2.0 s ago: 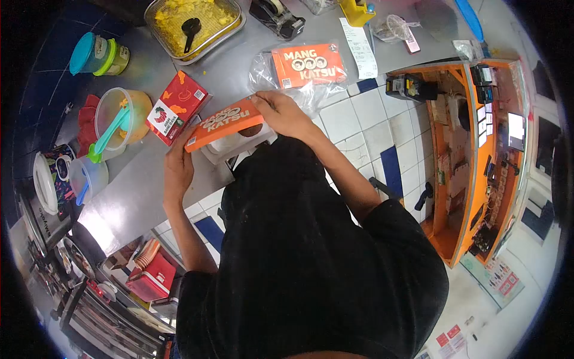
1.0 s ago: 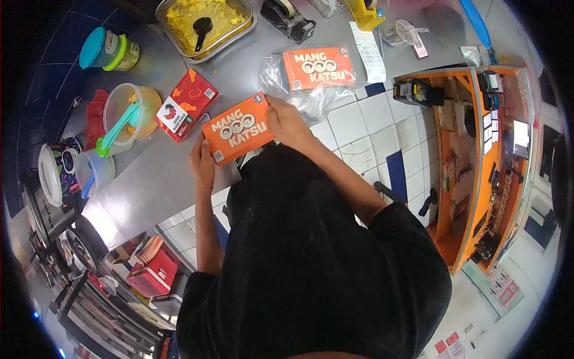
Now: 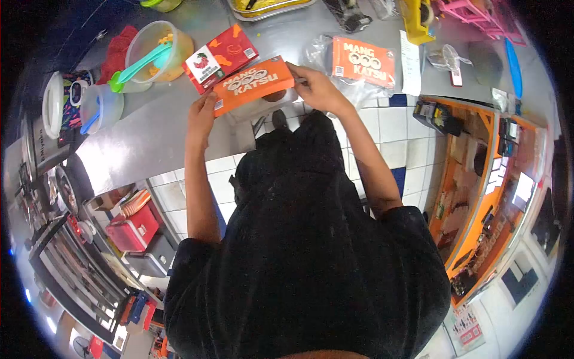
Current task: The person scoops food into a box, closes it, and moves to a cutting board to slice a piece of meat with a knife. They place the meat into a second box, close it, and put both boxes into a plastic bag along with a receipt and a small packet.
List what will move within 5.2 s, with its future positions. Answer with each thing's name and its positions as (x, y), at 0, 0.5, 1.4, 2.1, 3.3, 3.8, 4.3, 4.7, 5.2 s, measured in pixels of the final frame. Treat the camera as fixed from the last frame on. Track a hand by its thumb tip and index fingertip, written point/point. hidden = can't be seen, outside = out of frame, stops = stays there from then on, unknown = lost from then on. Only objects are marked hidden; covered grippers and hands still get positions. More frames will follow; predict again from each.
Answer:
left hand: (213, 92)/(217, 93) (214, 91)/(218, 93) (218, 97)/(220, 93) (247, 120)/(242, 82) (213, 99)/(219, 96) (216, 96)/(223, 99) (220, 102)/(223, 96) (238, 113)/(230, 87) (245, 118)/(245, 82)
right hand: (295, 83)/(287, 63) (297, 77)/(290, 62) (285, 71)/(287, 74) (297, 93)/(296, 82) (291, 71)/(287, 63) (282, 61)/(287, 70) (284, 68)/(281, 70) (292, 89)/(300, 82) (286, 100)/(296, 83)

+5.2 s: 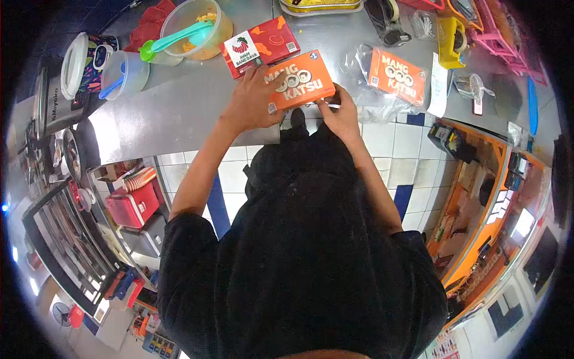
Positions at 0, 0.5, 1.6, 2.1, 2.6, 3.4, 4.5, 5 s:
orange Mang Katsu box: (296, 83) (297, 83) (300, 78) (301, 77) (304, 74) (305, 75) (316, 74) (435, 55)
clear plastic bag: (378, 88) (378, 88) (378, 88) (378, 88) (378, 88) (378, 88) (378, 88) (432, 90)
left hand: (278, 109)/(284, 74) (283, 110)/(293, 82) (296, 104)/(306, 79) (296, 103)/(305, 78) (304, 101)/(308, 75) (306, 103)/(308, 76) (320, 96)/(309, 53) (436, 83)/(430, 13)
right hand: (320, 100)/(331, 85) (303, 104)/(334, 84) (408, 35)/(413, 32) (410, 38)/(404, 38) (407, 46)/(409, 49) (311, 95)/(313, 101) (444, 112)/(447, 109) (468, 83)/(466, 75)

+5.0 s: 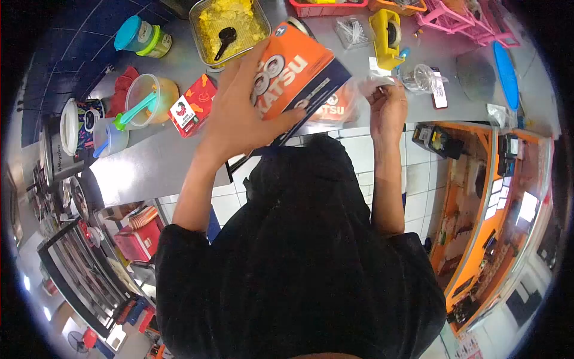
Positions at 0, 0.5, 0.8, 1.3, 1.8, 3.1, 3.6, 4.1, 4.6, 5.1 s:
orange Mang Katsu box: (289, 83) (355, 67) (354, 75) (337, 91) (334, 102) hidden (338, 88) stops
clear plastic bag: (354, 103) (363, 112) (360, 101) (325, 89) (309, 96) (344, 104) (333, 91) (332, 108) (332, 95) (317, 91)
thin blue pen: hidden (398, 85) (398, 85) (398, 85) (398, 85) (398, 85) (398, 85) (398, 85) (411, 115) (404, 108)
left hand: (296, 113)/(265, 43) (375, 83)/(322, 42) (351, 103)/(337, 51) (331, 117)/(337, 65) (335, 124)/(347, 85) (359, 92)/(376, 81) (341, 112)/(346, 83) (329, 99)/(336, 79) (405, 153)/(408, 138) (378, 131)/(383, 117)
right hand: (386, 82)/(383, 73) (382, 99)/(381, 100) (396, 65)/(390, 71) (371, 58)/(369, 49) (378, 73)/(372, 54) (337, 98)/(358, 61) (344, 80)/(336, 78) (400, 98)/(402, 98) (401, 118)/(406, 117) (388, 106)/(392, 105)

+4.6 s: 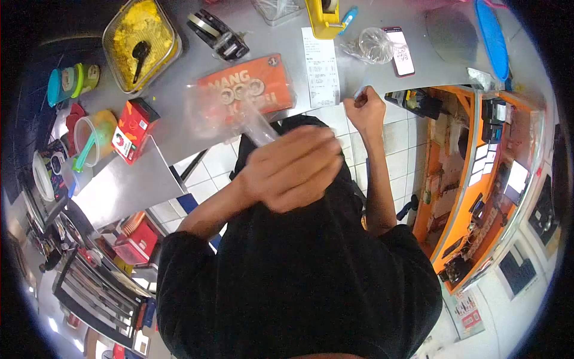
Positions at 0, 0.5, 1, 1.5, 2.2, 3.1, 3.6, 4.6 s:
clear plastic bag: (235, 106) (213, 110) (213, 110) (213, 110) (213, 110) (213, 110) (225, 100) (228, 103)
thin blue pen: (361, 93) (350, 85) (351, 84) (350, 86) (353, 84) (343, 66) stops
left hand: (323, 173)/(324, 157) (320, 116)/(325, 98) (321, 117)/(325, 99) (321, 116)/(324, 99) (321, 117)/(325, 100) (304, 167)/(289, 137) (250, 144)/(215, 73) (237, 146)/(229, 113)
right hand: (348, 97)/(355, 95) (331, 84)/(336, 82) (329, 83)/(335, 83) (329, 85)/(335, 84) (333, 83)/(338, 81) (344, 71)/(356, 73) (234, 106)/(223, 79) (218, 95)/(227, 93)

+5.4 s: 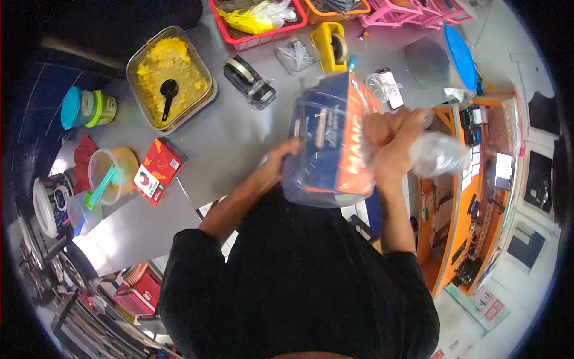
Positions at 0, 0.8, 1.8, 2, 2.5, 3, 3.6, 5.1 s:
orange Mang Katsu box: (348, 139) (358, 149) (304, 132) stops
orange Mang Katsu box: (307, 148) (317, 156) hidden hidden hidden hidden hidden hidden
clear plastic bag: (350, 144) (355, 147) (303, 137) (301, 139) (303, 139) (296, 136) (303, 122) (291, 124)
small white bag tie: hidden hidden hidden hidden (285, 137) (293, 138) (302, 140) (291, 145)
left hand: (293, 139)/(309, 139) (306, 149)/(306, 125) (294, 46)/(290, 49) (290, 49)/(287, 49) (294, 140)/(296, 131) (296, 144)/(297, 137) (300, 137)/(298, 140) (289, 144)/(291, 137)
right hand: (420, 112)/(394, 136) (416, 97)/(399, 125) (289, 126)/(299, 125) (285, 127)/(293, 128) (295, 117)/(295, 107) (295, 127)/(299, 120) (313, 150)/(310, 139) (305, 146)/(306, 143)

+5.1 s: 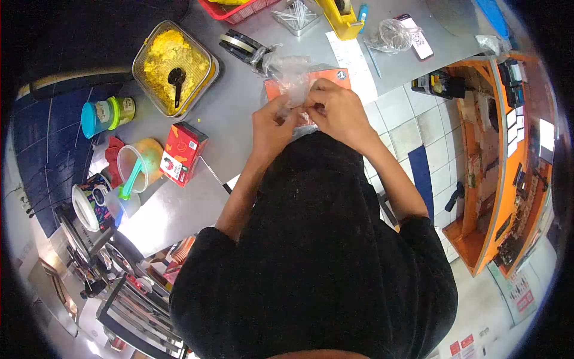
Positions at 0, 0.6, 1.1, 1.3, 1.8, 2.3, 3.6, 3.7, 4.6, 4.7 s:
orange Mang Katsu box: (307, 93) (307, 93) (307, 93) (307, 93) (307, 93) (307, 97) (224, 150) stops
clear plastic bag: (294, 86) (296, 88) (298, 86) (298, 85) (303, 86) (298, 88) (220, 147) stops
white paper receipt: (353, 66) (353, 66) (353, 66) (353, 66) (353, 66) (353, 66) (361, 109) (364, 119) (280, 78) (281, 78)
left hand: (297, 108)/(298, 101) (291, 121)/(289, 112) (294, 116)/(292, 110) (297, 116)/(291, 110) (280, 116)/(281, 111) (283, 121)/(271, 89) (340, 112)/(353, 114) (344, 109)/(353, 109) (282, 71)/(275, 69) (284, 71)/(278, 68)
right hand: (312, 108)/(313, 105) (313, 118)/(315, 113) (311, 119)/(316, 113) (312, 117)/(316, 112) (308, 115)/(310, 109) (380, 100)/(387, 100) (382, 107)/(389, 115) (376, 115)/(383, 119) (260, 57)/(265, 58) (274, 62)/(280, 65)

